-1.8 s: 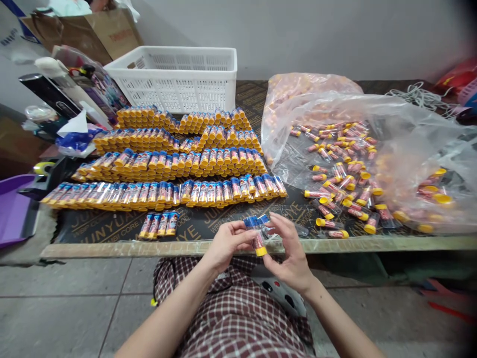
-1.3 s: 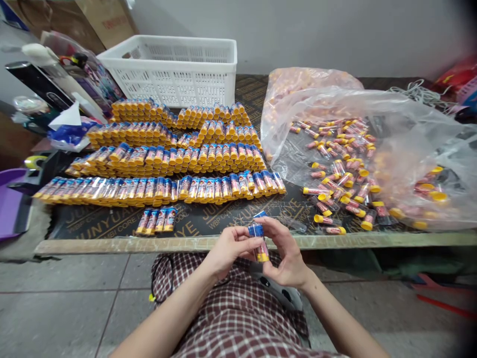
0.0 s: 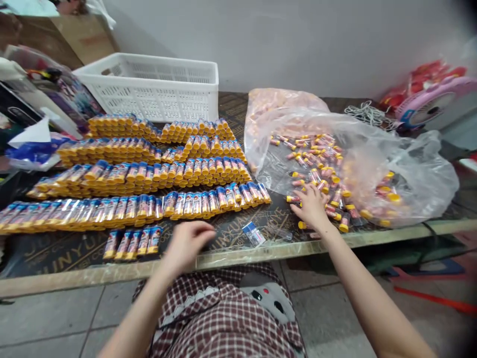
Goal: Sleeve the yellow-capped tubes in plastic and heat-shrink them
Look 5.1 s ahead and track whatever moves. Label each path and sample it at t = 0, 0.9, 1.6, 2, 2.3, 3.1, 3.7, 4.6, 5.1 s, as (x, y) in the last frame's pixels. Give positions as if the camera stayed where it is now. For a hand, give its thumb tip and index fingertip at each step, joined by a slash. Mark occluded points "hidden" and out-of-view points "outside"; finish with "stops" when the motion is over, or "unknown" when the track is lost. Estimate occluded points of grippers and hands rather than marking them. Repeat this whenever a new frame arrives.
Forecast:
yellow-capped tube: hidden (277, 228) (259, 238) (244, 243) (247, 252) (148, 239) (107, 247) (97, 249) (97, 249)
blue-topped plastic sleeve: hidden (251, 230) (229, 224) (235, 232) (245, 248) (149, 236) (107, 246) (97, 248) (97, 248)
left hand: (211, 231)/(210, 233) (246, 227)/(240, 228) (223, 216)/(221, 222) (238, 229)/(231, 224) (249, 243)/(246, 241) (158, 233)/(149, 233) (121, 224)/(119, 228) (247, 233)/(245, 222) (244, 233)/(242, 235)
right hand: (293, 203)/(293, 195) (282, 234)/(278, 227) (268, 253)/(265, 240) (257, 254)/(249, 241) (255, 262)/(256, 228) (253, 234)/(253, 217) (258, 235)/(253, 224) (263, 241)/(256, 229) (284, 232)/(277, 221)

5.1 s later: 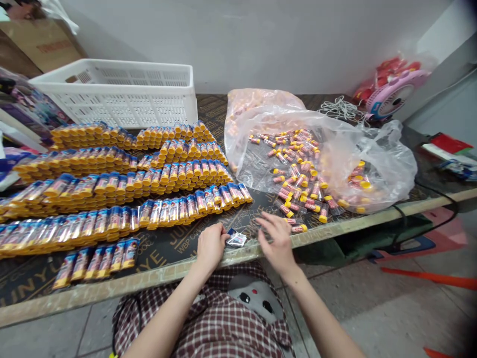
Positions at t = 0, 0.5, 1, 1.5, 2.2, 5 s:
yellow-capped tube: hidden (282, 220) (226, 228) (217, 233) (210, 253) (42, 278)
blue-topped plastic sleeve: hidden hidden (197, 230) (195, 231) (206, 245) (42, 277)
stack of flat plastic sleeves: (236, 239) (206, 243) (199, 244) stops
left hand: (226, 235)/(224, 238) (197, 237)/(199, 238) (195, 237)/(187, 231) (183, 228)/(185, 234) (206, 243)/(210, 242) (199, 238)/(196, 239)
right hand: (264, 230)/(256, 220) (284, 221)/(277, 214) (236, 236)/(233, 227) (229, 246)/(224, 234) (223, 258)/(217, 232) unknown

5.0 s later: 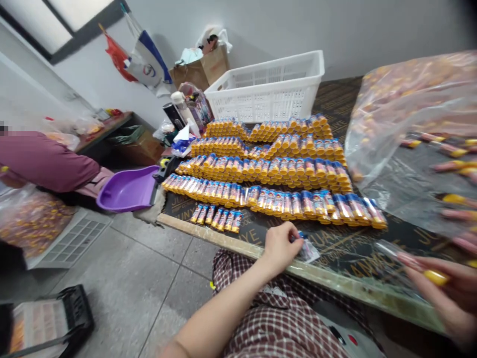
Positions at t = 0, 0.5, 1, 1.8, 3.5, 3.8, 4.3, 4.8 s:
yellow-capped tube: hidden (354, 260) (344, 264) (341, 279) hidden (195, 212) stops
yellow-capped tube: hidden hidden hidden hidden hidden outside (436, 253) (370, 257)
blue-topped plastic sleeve: (306, 244) (307, 234) (310, 239) (339, 271) hidden (195, 211) stops
left hand: (298, 239)/(295, 239) (304, 229)/(297, 228) (304, 226)/(299, 232) (345, 274)/(336, 269) unknown

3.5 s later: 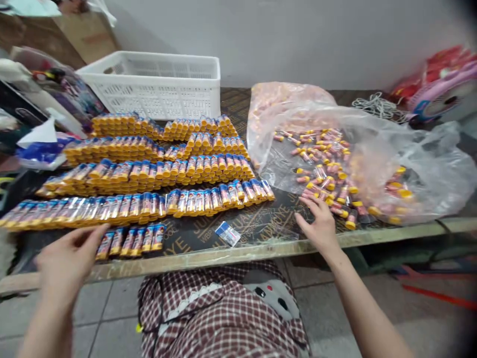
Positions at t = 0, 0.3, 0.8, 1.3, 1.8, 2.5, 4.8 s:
yellow-capped tube: hidden (313, 201) (286, 212) (257, 229) (252, 233) (237, 244) (65, 253)
blue-topped plastic sleeve: hidden hidden (228, 234) (229, 230) (226, 227) (228, 231) (65, 252)
right hand: (299, 213)/(298, 199) (315, 207)/(319, 199) (285, 216)/(283, 205) (264, 236)/(261, 230) (263, 246)/(259, 234) (253, 253)/(244, 237) (305, 201)/(305, 194)

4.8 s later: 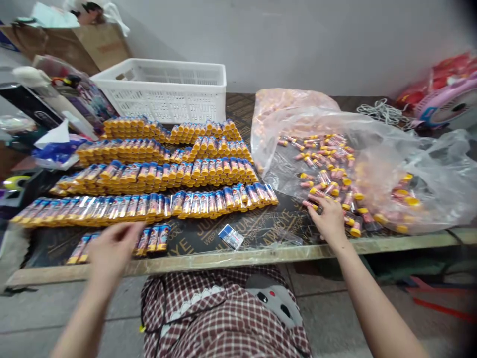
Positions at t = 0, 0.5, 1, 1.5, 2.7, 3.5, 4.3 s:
yellow-capped tube: (312, 206) (296, 214) (264, 230) (259, 233) (250, 229) (242, 250) (242, 253)
blue-topped plastic sleeve: hidden hidden (231, 234) (229, 233) (224, 226) (240, 244) (240, 249)
left hand: (163, 231)/(161, 232) (224, 234)/(221, 237) (223, 234)/(222, 237) (228, 234)/(222, 231) (219, 221)/(217, 226) (245, 244)/(245, 241) (250, 250)/(249, 247)
right hand: (308, 206)/(308, 199) (295, 218)/(296, 212) (266, 235)/(269, 227) (268, 237)/(264, 232) (261, 242)/(257, 231) (251, 259)/(250, 226) (249, 265)/(249, 227)

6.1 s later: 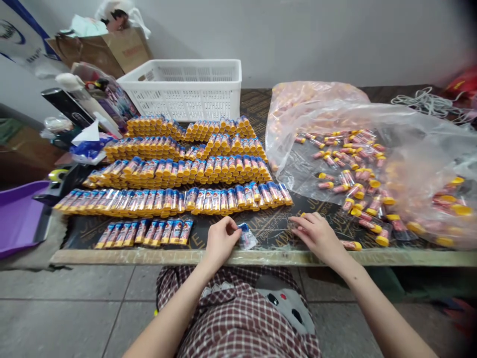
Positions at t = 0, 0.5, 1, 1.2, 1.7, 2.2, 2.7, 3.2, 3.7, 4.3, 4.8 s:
yellow-capped tube: (297, 227) (274, 251) (269, 249) (264, 249) (252, 245) (257, 253) (258, 253) (196, 228) (203, 233) stops
yellow-capped tube: hidden (311, 227) (311, 227) (311, 227) (311, 227) (311, 227) (311, 227) (310, 225) (310, 224) (284, 232) (271, 236)
blue-topped plastic sleeve: (245, 233) (245, 228) (246, 231) (247, 235) (242, 231) (256, 248) (256, 248) (196, 226) (203, 232) stops
left hand: (240, 229)/(236, 232) (243, 223)/(239, 226) (239, 222)/(238, 228) (244, 225)/(243, 231) (247, 229)/(237, 218) (262, 245)/(255, 248) (262, 245)/(256, 250) (200, 227)/(191, 221) (242, 229)/(239, 229) (248, 228)/(238, 221) (237, 217)/(235, 222)
right hand: (297, 228)/(288, 220) (263, 245)/(267, 222) (260, 243)/(265, 223) (257, 246)/(260, 226) (264, 262)/(259, 240) (263, 266)/(260, 229) (261, 268)/(262, 228) (290, 235)/(291, 216) (305, 225)/(302, 211) (291, 242)/(285, 231) (282, 252)/(275, 236)

